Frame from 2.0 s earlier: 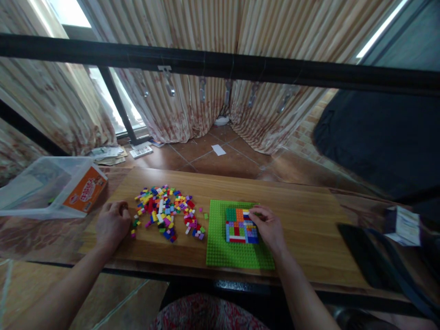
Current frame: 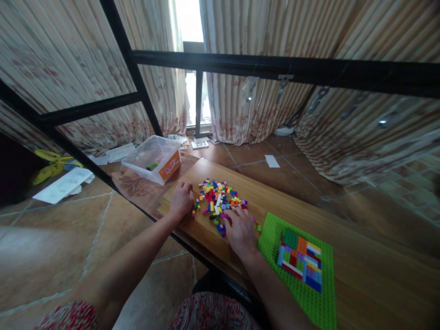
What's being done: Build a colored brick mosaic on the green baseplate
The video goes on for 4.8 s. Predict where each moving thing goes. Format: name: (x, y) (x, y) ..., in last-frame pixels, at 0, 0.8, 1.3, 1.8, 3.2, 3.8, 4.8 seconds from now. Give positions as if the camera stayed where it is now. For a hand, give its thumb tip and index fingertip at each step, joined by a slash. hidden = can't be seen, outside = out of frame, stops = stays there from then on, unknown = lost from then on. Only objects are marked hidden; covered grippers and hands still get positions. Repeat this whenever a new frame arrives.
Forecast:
white brick: hidden hidden hidden (247, 216) (244, 212) (267, 234) (312, 247)
right hand: (226, 217)/(223, 215) (222, 213)/(220, 212) (225, 214)/(222, 216) (246, 219)/(246, 212) (244, 214)/(240, 211) (270, 231)/(266, 230) (319, 254)/(313, 248)

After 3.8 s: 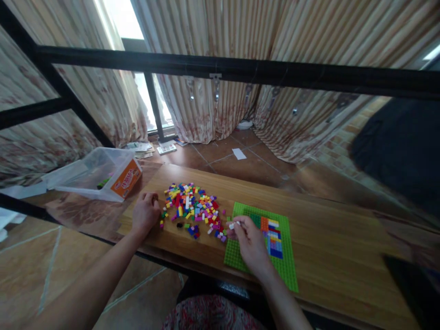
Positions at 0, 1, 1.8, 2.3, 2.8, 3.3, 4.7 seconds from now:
white brick: (233, 225) (274, 225) (272, 221) (270, 221) (269, 221) (272, 225) (272, 225)
right hand: (234, 222)/(232, 223) (278, 230)/(274, 226) (274, 223)/(274, 218) (270, 217)/(270, 216) (270, 219)/(269, 218) (270, 218)/(272, 216) (206, 235)/(210, 230)

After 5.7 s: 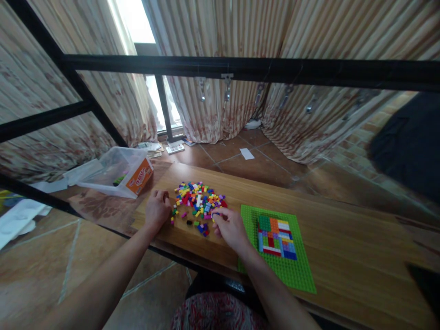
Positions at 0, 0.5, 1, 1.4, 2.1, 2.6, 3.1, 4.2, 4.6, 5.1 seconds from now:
green baseplate with brick mosaic: (274, 244) (274, 244) (274, 244) (274, 244) (272, 243) (268, 236) (275, 237) stops
blue brick: (217, 214) (221, 216) (287, 233) (285, 230) (282, 228) (278, 225) hidden hidden hidden hidden
right hand: (213, 216)/(208, 215) (222, 215)/(216, 214) (288, 236)/(284, 233) (287, 231)/(284, 229) (282, 228)/(283, 224) (277, 225)/(282, 220) (293, 220)/(294, 213) (221, 219)/(216, 215) (201, 212)/(197, 207) (205, 207)/(203, 206)

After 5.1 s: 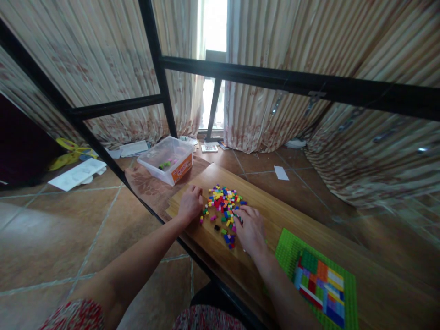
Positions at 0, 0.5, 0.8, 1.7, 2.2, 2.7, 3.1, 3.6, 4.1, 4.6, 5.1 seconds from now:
blue brick: hidden hidden hidden (314, 282) (353, 308) (356, 289) (349, 281) (345, 279) stops
right hand: (235, 216)/(233, 213) (230, 201)/(229, 198) (225, 193)/(223, 194) (318, 291)/(302, 277) (355, 313)/(348, 304) (359, 294)/(352, 289) (350, 286)/(340, 280) (352, 277)/(343, 273) (344, 271)/(335, 270) (342, 272)/(333, 270) (381, 285)/(359, 280)

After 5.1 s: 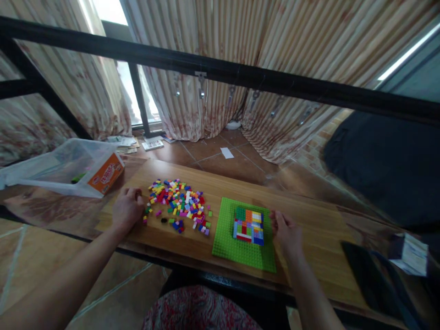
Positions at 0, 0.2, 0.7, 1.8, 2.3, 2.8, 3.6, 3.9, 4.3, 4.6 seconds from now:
blue brick: hidden hidden (195, 212) (264, 224) stops
right hand: (278, 210)/(272, 213) (263, 213)/(258, 213) (195, 213)/(191, 212) (265, 225)/(265, 225) (261, 224)/(263, 221) (265, 218)/(262, 221) (266, 219)/(262, 223) (258, 223)/(255, 224) (210, 237)/(205, 235) (192, 237)/(187, 239)

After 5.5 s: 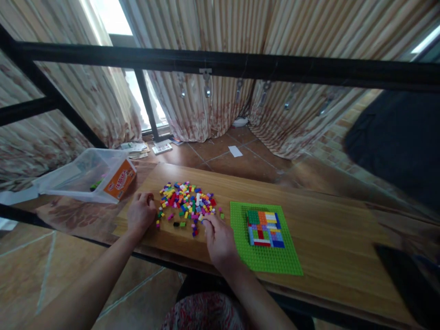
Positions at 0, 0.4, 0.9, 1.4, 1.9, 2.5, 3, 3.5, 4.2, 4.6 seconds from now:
small blue brick: (205, 218) (277, 231) (272, 223) (272, 219) (272, 219) hidden hidden hidden hidden hidden
right hand: (205, 221)/(200, 225) (280, 234)/(273, 229) (275, 223)/(270, 224) (270, 221)/(271, 219) (267, 220)/(271, 216) (298, 230)/(295, 232) (229, 240)/(224, 240) (206, 231)/(200, 232) (198, 229)/(199, 229) (188, 224)/(187, 226)

